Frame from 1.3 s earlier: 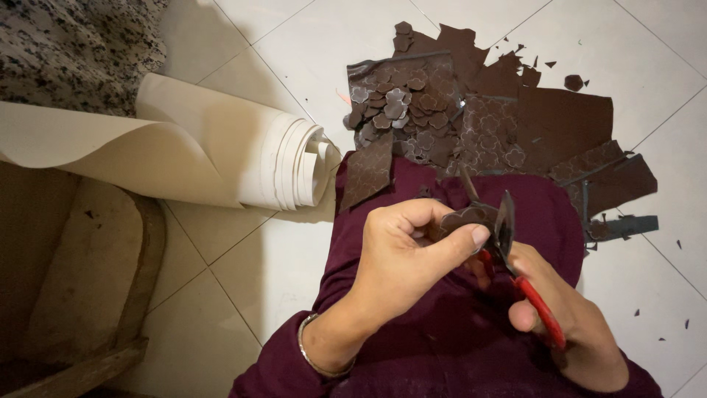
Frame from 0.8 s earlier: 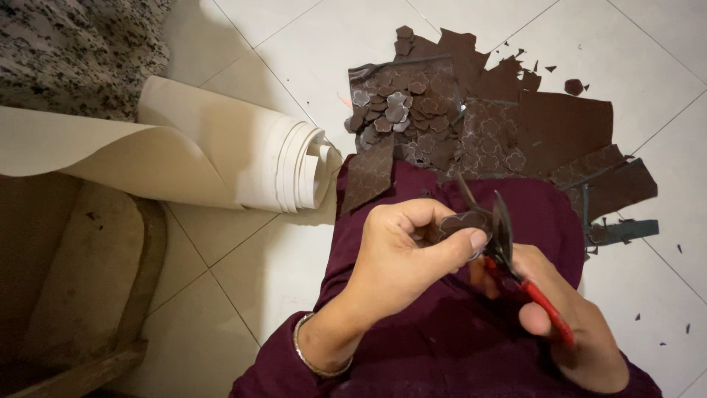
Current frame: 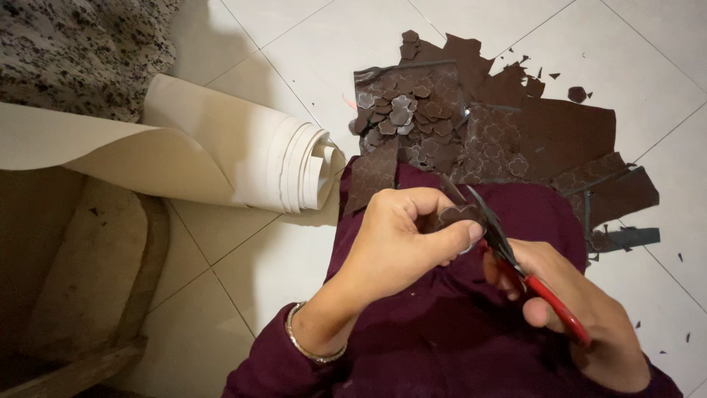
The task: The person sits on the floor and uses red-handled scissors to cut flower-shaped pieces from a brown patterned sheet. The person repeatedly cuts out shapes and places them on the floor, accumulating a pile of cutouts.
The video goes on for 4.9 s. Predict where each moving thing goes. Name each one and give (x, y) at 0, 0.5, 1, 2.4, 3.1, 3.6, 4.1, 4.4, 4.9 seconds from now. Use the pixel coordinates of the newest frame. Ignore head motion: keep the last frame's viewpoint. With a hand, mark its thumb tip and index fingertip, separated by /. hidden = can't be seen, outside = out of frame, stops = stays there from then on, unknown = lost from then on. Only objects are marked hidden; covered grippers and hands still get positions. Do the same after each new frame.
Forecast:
red-handled scissors: (509, 263) (498, 257) (496, 262) (492, 266) (502, 264) (503, 257) (502, 254) (499, 249) (491, 242)
brown flower-shaped cutout: (460, 221) (461, 214) (462, 220) (461, 223) (466, 224) (455, 221) (447, 216) (438, 211) (429, 203)
left hand: (472, 229)/(461, 239) (476, 220)/(466, 230) (476, 223)/(461, 239) (470, 223)/(461, 240) (478, 226)/(469, 241) (466, 229)/(459, 237) (459, 224)/(452, 226) (454, 221)/(447, 219) (446, 214)/(437, 212)
right hand: (546, 305)/(496, 282) (535, 299)/(484, 280) (527, 307)/(480, 283) (518, 307)/(462, 275) (542, 302)/(484, 290) (546, 292)/(485, 270) (549, 290)/(500, 282) (547, 283)/(503, 283) (528, 273)/(496, 278)

